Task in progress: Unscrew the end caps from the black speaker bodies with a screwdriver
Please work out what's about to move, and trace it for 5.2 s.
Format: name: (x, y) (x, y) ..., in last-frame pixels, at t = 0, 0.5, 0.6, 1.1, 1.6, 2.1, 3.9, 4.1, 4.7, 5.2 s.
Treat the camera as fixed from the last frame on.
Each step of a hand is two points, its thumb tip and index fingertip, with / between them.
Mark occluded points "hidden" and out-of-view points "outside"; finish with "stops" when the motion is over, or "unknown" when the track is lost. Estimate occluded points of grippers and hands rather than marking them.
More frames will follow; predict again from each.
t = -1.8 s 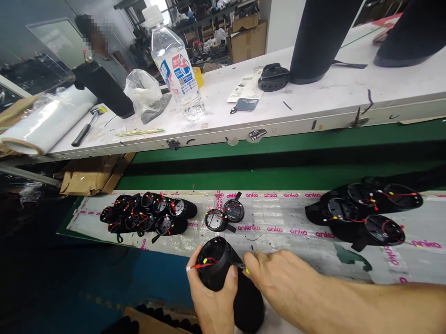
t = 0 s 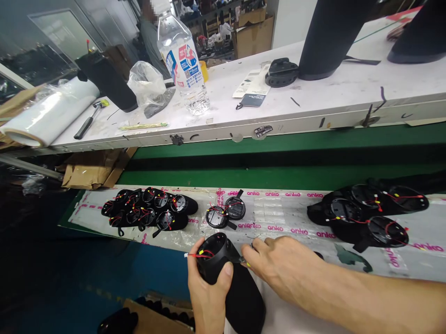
black cylindrical speaker body: (233, 285) (231, 283) (229, 281) (235, 292) (238, 289) (237, 290) (233, 287) (223, 284) (229, 271) (231, 288)
yellow and black utility knife: (247, 264) (244, 269) (243, 268) (251, 267) (248, 261) (250, 262) (243, 267) (254, 276) (252, 247) (256, 258)
left hand: (226, 258)/(203, 241) (225, 260)/(199, 248) (225, 260)/(197, 249) (214, 260)/(204, 240) (223, 260)/(207, 234) (226, 260)/(210, 235) (225, 258)/(197, 247) (210, 257)/(191, 241) (204, 254)/(194, 236) (213, 263)/(216, 236)
right hand: (272, 264)/(259, 270) (271, 271)/(253, 269) (269, 273)/(252, 271) (251, 263)/(253, 269) (265, 252)/(252, 258) (269, 255)/(259, 263) (268, 268)/(254, 273) (250, 271)/(250, 269) (235, 279)/(232, 238) (260, 264)/(255, 265)

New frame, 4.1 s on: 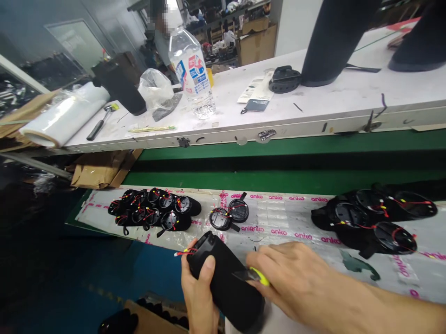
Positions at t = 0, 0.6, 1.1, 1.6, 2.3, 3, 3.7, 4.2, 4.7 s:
black cylindrical speaker body: (227, 283) (232, 270) (235, 287) (237, 292) (243, 272) (264, 222) (263, 217) stops
black cylindrical speaker body: (337, 216) (337, 216) (337, 216) (337, 216) (337, 216) (337, 216) (333, 210) (309, 250) (264, 260)
yellow and black utility knife: (258, 276) (255, 248) (259, 259) (255, 258) (281, 256) (305, 237) (340, 217) (356, 228) (304, 215)
left hand: (214, 256)/(195, 241) (208, 253)/(197, 236) (217, 261)/(219, 236) (225, 266)/(228, 237) (238, 255)/(220, 229) (262, 222)/(262, 205) (259, 225)/(256, 211) (305, 257)/(297, 219) (247, 234)/(259, 225)
right hand: (253, 271)/(253, 269) (239, 278)/(235, 238) (263, 265)/(258, 265) (271, 248)/(255, 252) (272, 256)/(267, 248) (303, 242)/(299, 239) (350, 220)/(341, 220) (347, 246)/(362, 244) (293, 223)/(286, 218)

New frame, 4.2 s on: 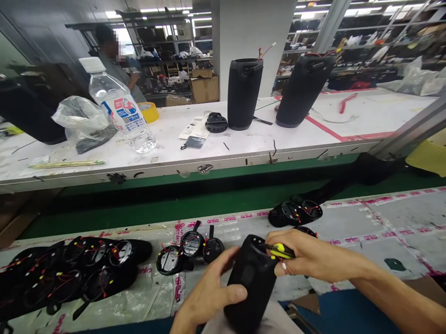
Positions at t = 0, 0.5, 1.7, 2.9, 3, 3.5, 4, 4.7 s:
black cylindrical speaker body: (251, 283) (216, 308) (202, 333) outside outside outside outside outside
yellow and black utility knife: (279, 250) (243, 247) (214, 293) (205, 304) (215, 293) (214, 291) (214, 297) (215, 298)
left hand: (247, 293)/(242, 248) (195, 282)/(210, 264) (172, 309)/(178, 274) unknown
right hand: (275, 271)/(284, 265) (233, 260)/(230, 252) (214, 305)/(215, 303) (203, 311)/(209, 312) (206, 301)/(206, 298) (209, 301)/(219, 293) (212, 295)/(217, 294) (216, 291)/(217, 293)

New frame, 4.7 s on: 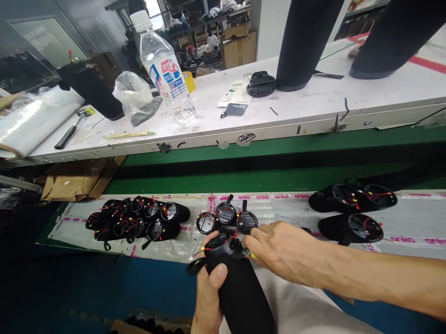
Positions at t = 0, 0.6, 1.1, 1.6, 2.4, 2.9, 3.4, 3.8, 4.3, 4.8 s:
yellow and black utility knife: (252, 255) (252, 256) (250, 259) (244, 253) (250, 245) (249, 243) (247, 252) (248, 253) (251, 256) (256, 246)
right hand: (253, 250)/(254, 252) (252, 252)/(254, 252) (263, 248)/(254, 253) (246, 253)/(249, 251) (237, 254)/(238, 243) (248, 248)/(247, 247) (247, 251)/(248, 250) (255, 246)/(253, 249) (251, 254)/(257, 250) (248, 252)/(257, 247)

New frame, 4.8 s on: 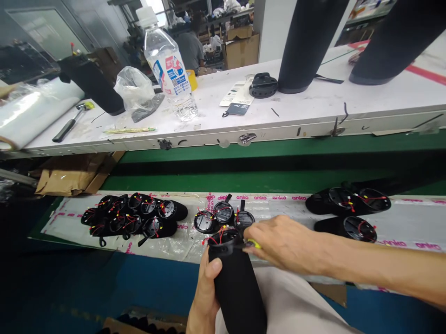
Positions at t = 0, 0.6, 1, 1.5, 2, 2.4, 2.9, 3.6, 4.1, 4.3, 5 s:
yellow and black utility knife: (254, 244) (251, 251) (250, 252) (251, 255) (254, 252) (251, 254) (254, 256) (255, 250) (256, 251) (252, 251) (258, 237)
left hand: (218, 255)/(225, 236) (236, 255)/(223, 228) (236, 255)/(221, 229) (238, 256)/(220, 231) (238, 255)/(219, 231) (240, 257)/(219, 232) (243, 259)/(221, 233) (239, 254)/(217, 228) (241, 255)/(219, 230) (241, 255)/(220, 232) (235, 252)/(219, 229)
right hand: (246, 250)/(255, 245) (250, 246)/(257, 247) (251, 246)/(257, 249) (263, 248)/(260, 254) (249, 251)/(257, 253) (251, 250)/(259, 251) (261, 251)/(263, 255) (251, 251)/(258, 251) (251, 250)/(260, 253) (254, 250)/(261, 254) (248, 242)/(255, 246)

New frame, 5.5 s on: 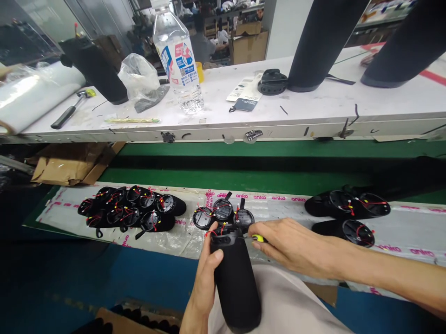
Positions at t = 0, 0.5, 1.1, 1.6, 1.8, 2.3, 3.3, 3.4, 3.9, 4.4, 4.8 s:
black cylindrical speaker body: (236, 280) (236, 282) (235, 284) (235, 287) (236, 287) (234, 285) (234, 286) (234, 286) (231, 286) stops
yellow and black utility knife: (259, 238) (254, 246) (253, 248) (251, 252) (250, 253) (256, 249) (247, 250) (246, 250) (255, 248) (246, 252) (245, 252)
left hand: (219, 245)/(217, 224) (234, 251)/(220, 225) (236, 254)/(219, 227) (238, 255)/(217, 229) (240, 257)/(220, 230) (229, 252)/(215, 225) (234, 252)/(217, 230) (234, 252)/(218, 231) (229, 254)/(218, 229) stops
right hand: (258, 242)/(254, 244) (251, 248)/(257, 250) (250, 250)/(256, 251) (254, 251)/(258, 252) (258, 252)/(258, 252) (248, 250)/(253, 250) (255, 250)/(256, 255) (257, 250)/(255, 256) (245, 246)/(247, 248) (243, 253)/(249, 254) (249, 251)/(252, 253)

